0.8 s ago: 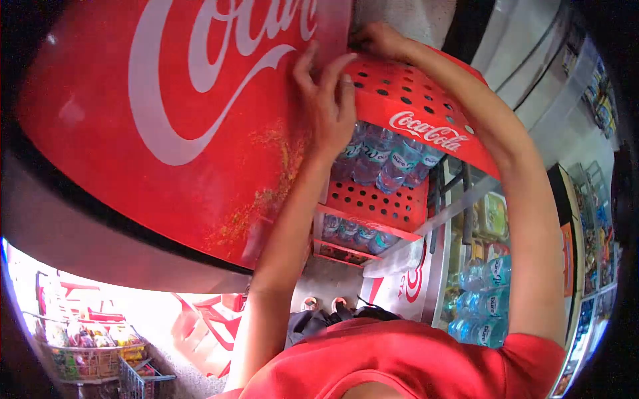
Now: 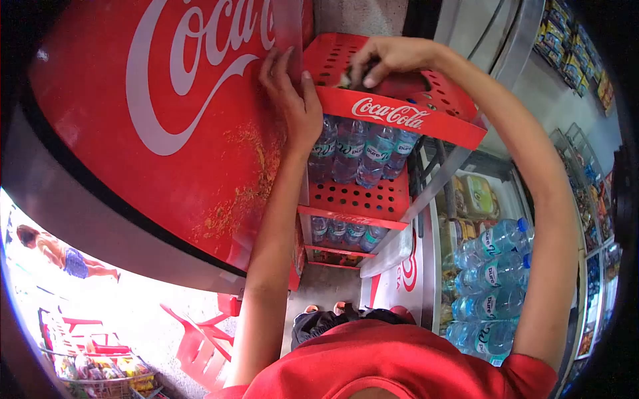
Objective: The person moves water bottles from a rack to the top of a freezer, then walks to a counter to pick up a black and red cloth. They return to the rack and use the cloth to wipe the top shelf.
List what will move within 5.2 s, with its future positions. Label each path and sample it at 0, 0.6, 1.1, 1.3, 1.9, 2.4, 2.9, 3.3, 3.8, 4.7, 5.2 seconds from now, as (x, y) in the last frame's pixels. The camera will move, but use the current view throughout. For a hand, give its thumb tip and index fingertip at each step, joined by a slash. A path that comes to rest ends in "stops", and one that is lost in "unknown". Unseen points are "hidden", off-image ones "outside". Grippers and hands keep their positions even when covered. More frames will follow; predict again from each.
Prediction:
black and red cloth: (371, 78) (405, 82) (346, 76) (421, 90) (415, 86) (394, 80) (351, 49) (389, 49) (357, 36) (390, 42) (413, 47)
left hand: (311, 71)/(289, 49) (307, 72)/(291, 50) (306, 73)/(294, 52) (308, 72)/(295, 50) (303, 73)/(297, 51) (304, 73)/(302, 54) (304, 74)/(306, 57) (304, 75)/(311, 63) (305, 78)/(312, 68) (305, 81)/(314, 71) (305, 81)/(314, 73)
right hand: (368, 86)/(350, 83) (405, 98)/(375, 92) (366, 84)/(343, 82) (436, 95)/(416, 104) (425, 85)/(394, 88) (409, 77)/(381, 69) (364, 49)/(348, 45) (398, 51)/(388, 53) (356, 42)/(348, 35) (392, 41)/(390, 39) (415, 49)/(416, 48)

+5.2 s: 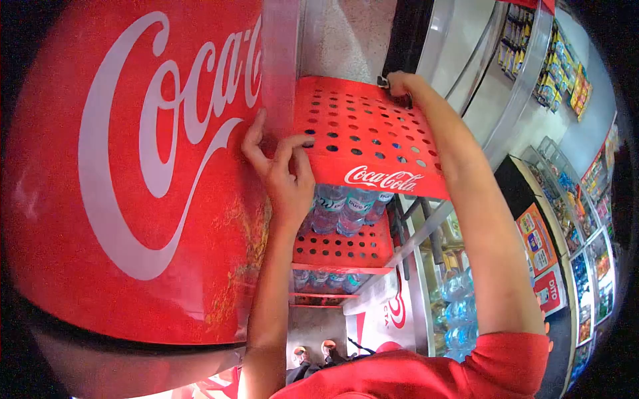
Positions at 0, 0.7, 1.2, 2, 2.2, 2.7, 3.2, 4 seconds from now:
black and red cloth: (393, 90) (393, 78) (416, 105) (438, 103) (413, 119) (418, 94) (423, 115) (439, 142)
right hand: (396, 92)/(396, 90) (404, 88)/(403, 90) (425, 106)/(428, 107) (443, 112)/(444, 110) (421, 122)/(421, 120) (424, 106)/(425, 107) (420, 119)/(425, 123) (439, 142)/(445, 142)

